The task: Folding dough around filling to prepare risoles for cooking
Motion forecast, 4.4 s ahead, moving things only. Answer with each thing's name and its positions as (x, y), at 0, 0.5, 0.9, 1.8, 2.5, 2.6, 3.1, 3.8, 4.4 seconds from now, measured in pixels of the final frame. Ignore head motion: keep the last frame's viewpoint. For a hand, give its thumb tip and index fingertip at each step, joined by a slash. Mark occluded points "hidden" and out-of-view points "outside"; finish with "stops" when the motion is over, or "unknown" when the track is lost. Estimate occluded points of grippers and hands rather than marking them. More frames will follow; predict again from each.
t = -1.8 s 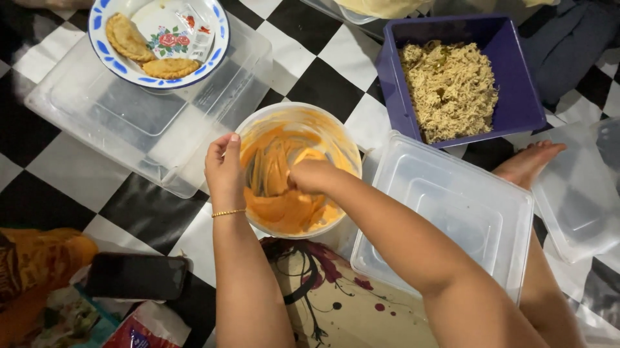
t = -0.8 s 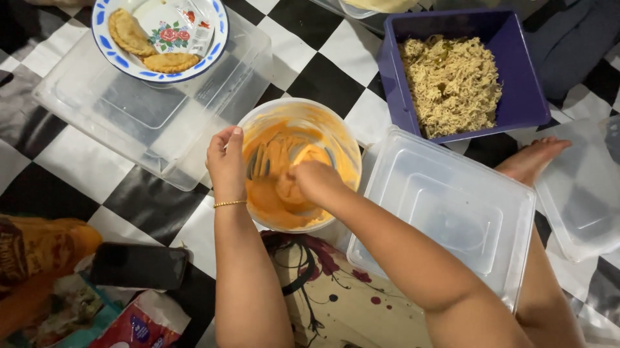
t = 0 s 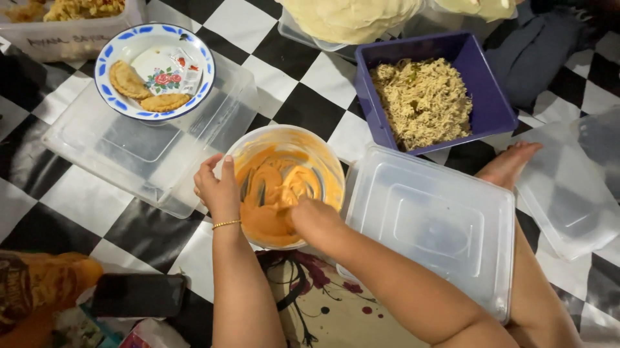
metal spoon: (279, 205) (292, 198) (307, 194) (300, 203) (281, 180) (283, 185) (283, 208) (285, 210) (295, 217)
plastic tray lined with dough wrappers: hidden hidden hidden hidden hidden hidden (509, 69) (509, 69) (475, 89)
round dough wrapper with sausage and egg filling: hidden hidden hidden hidden hidden hidden hidden (462, 81) (449, 80)
right hand: (300, 210)/(301, 214) (305, 189)/(306, 195) (318, 186)/(322, 190) (308, 209)/(318, 204) (281, 192)/(285, 190) (290, 195)/(291, 189) (302, 217)/(307, 214) (310, 211)/(308, 214) (528, 144)/(503, 148)

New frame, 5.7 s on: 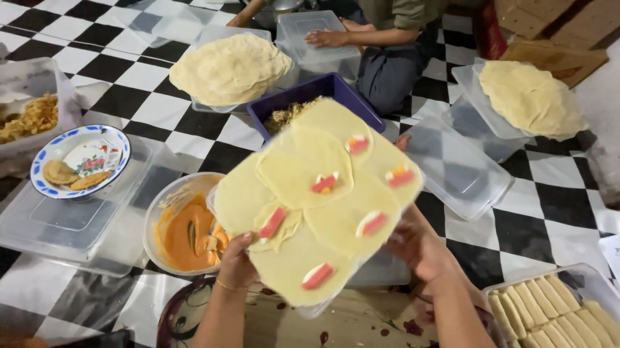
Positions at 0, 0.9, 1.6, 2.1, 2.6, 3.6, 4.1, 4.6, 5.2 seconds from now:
metal spoon: (213, 246) (213, 246) (213, 246) (213, 246) (213, 246) (213, 246) (203, 245) (188, 270) (261, 207)
clear rectangular plastic lid: (383, 268) hidden (413, 155) (473, 153) (433, 158) (323, 112) (329, 114) stops
plastic tray lined with dough wrappers: (318, 203) (326, 219) (298, 201) (313, 231) (318, 224) (308, 221) stops
round dough wrapper with sausage and egg filling: (307, 170) (325, 193) (291, 174) (317, 207) (322, 202) (304, 202) stops
left hand: (249, 237)/(267, 221) (221, 221)/(240, 217) (207, 220)/(230, 208) (229, 222)/(250, 223) (228, 207)/(241, 210) (270, 221)/(254, 200) (238, 257)/(216, 244) (235, 253)/(213, 241) (295, 299)/(290, 287)
right hand: (414, 222)/(389, 230) (430, 208)/(416, 217) (459, 204)/(455, 205) (507, 211)/(505, 213) (474, 205)/(467, 199) (295, 143)/(298, 129) (215, 234)/(225, 237) (201, 262)/(205, 265) (281, 216)/(277, 211)

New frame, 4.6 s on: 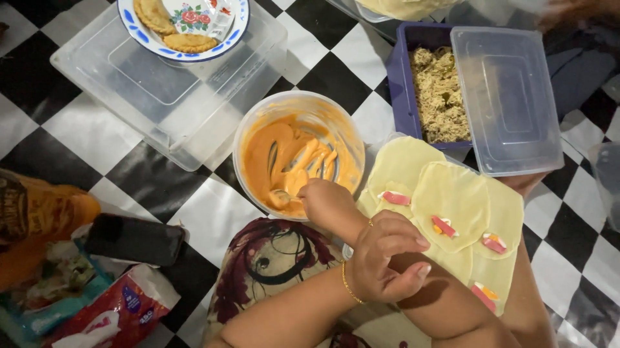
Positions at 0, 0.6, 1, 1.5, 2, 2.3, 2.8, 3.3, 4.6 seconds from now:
metal spoon: (288, 198) (410, 185) (460, 197) (315, 186) (295, 205) (345, 207) (490, 237) (344, 180) (507, 236)
left hand: (425, 264)/(420, 244) outside/(483, 345) outside/(473, 340) outside outside/(449, 343) outside/(467, 341) outside/(468, 339) outside (447, 347)/(453, 340)
right hand: (307, 200)/(306, 202) (432, 211)/(426, 201) (478, 225)/(473, 211) (340, 192)/(334, 190) (317, 207)/(314, 206) (379, 222)/(370, 216) (513, 271)/(508, 256) (378, 197)/(367, 186) (520, 264)/(519, 255)

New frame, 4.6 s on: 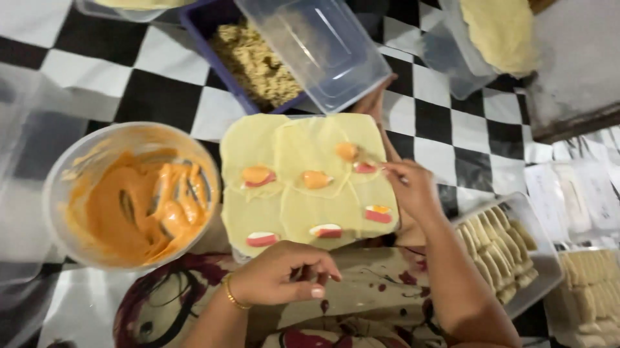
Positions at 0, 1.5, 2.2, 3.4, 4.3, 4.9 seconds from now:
metal spoon: (364, 158) (176, 240) (317, 206) (173, 196) (194, 231) (290, 210)
left hand: (323, 294)/(332, 281) (297, 322)/(316, 314) (345, 311)/(348, 299) (342, 313)/(340, 290) (338, 310)/(336, 283) (333, 312)/(339, 289)
right hand: (384, 175)/(381, 167) (188, 224)/(191, 226) (342, 216)/(335, 209) (197, 194)/(200, 194) (228, 225)/(222, 221) (324, 224)/(309, 211)

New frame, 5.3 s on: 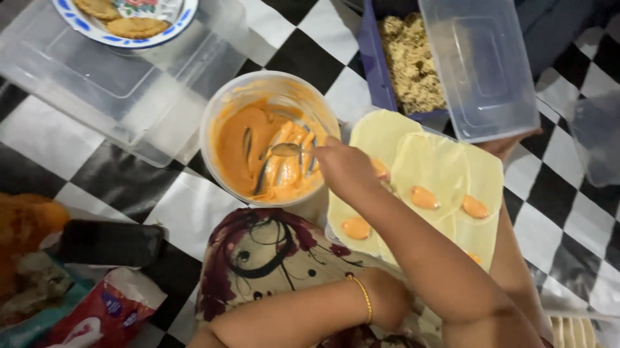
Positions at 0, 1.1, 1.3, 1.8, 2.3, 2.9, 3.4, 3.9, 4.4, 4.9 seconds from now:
metal spoon: (295, 151) (362, 203) (472, 246) (514, 279) (477, 225) (292, 170) (327, 160) stops
left hand: (397, 327)/(394, 311) (398, 328)/(396, 305) (387, 323)/(384, 299) (398, 323)/(384, 298) (395, 323)/(386, 300) (403, 335)/(397, 310) (400, 338)/(392, 313) (417, 301)/(409, 284) (391, 203)/(389, 190) (394, 207)/(394, 189)
right hand: (324, 160)/(317, 154) (390, 216)/(382, 209) (487, 269)/(481, 256) (515, 301)/(511, 292) (493, 257)/(485, 243) (317, 191)/(322, 198) outside/(351, 343) unknown

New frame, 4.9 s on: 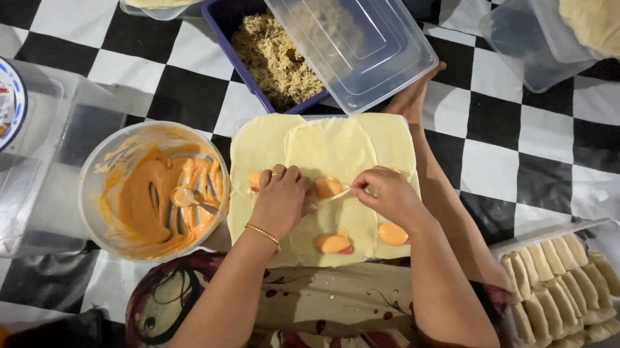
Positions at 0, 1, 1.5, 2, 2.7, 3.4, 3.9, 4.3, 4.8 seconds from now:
left hand: (312, 207)/(306, 189) (303, 175)/(299, 173) (286, 186)/(284, 186) (299, 182)/(301, 177) (325, 199)/(324, 193) (334, 209)/(330, 187) (332, 222)/(336, 186) (335, 222)/(336, 186) (320, 193)/(317, 174)
right hand: (359, 194)/(357, 192) (329, 187)/(324, 184) (314, 190)/(309, 188) (370, 189)/(367, 185) (348, 179)/(344, 180) (356, 177)/(345, 166) (342, 150)/(345, 147) (354, 136)/(347, 131) (339, 192)/(332, 175)

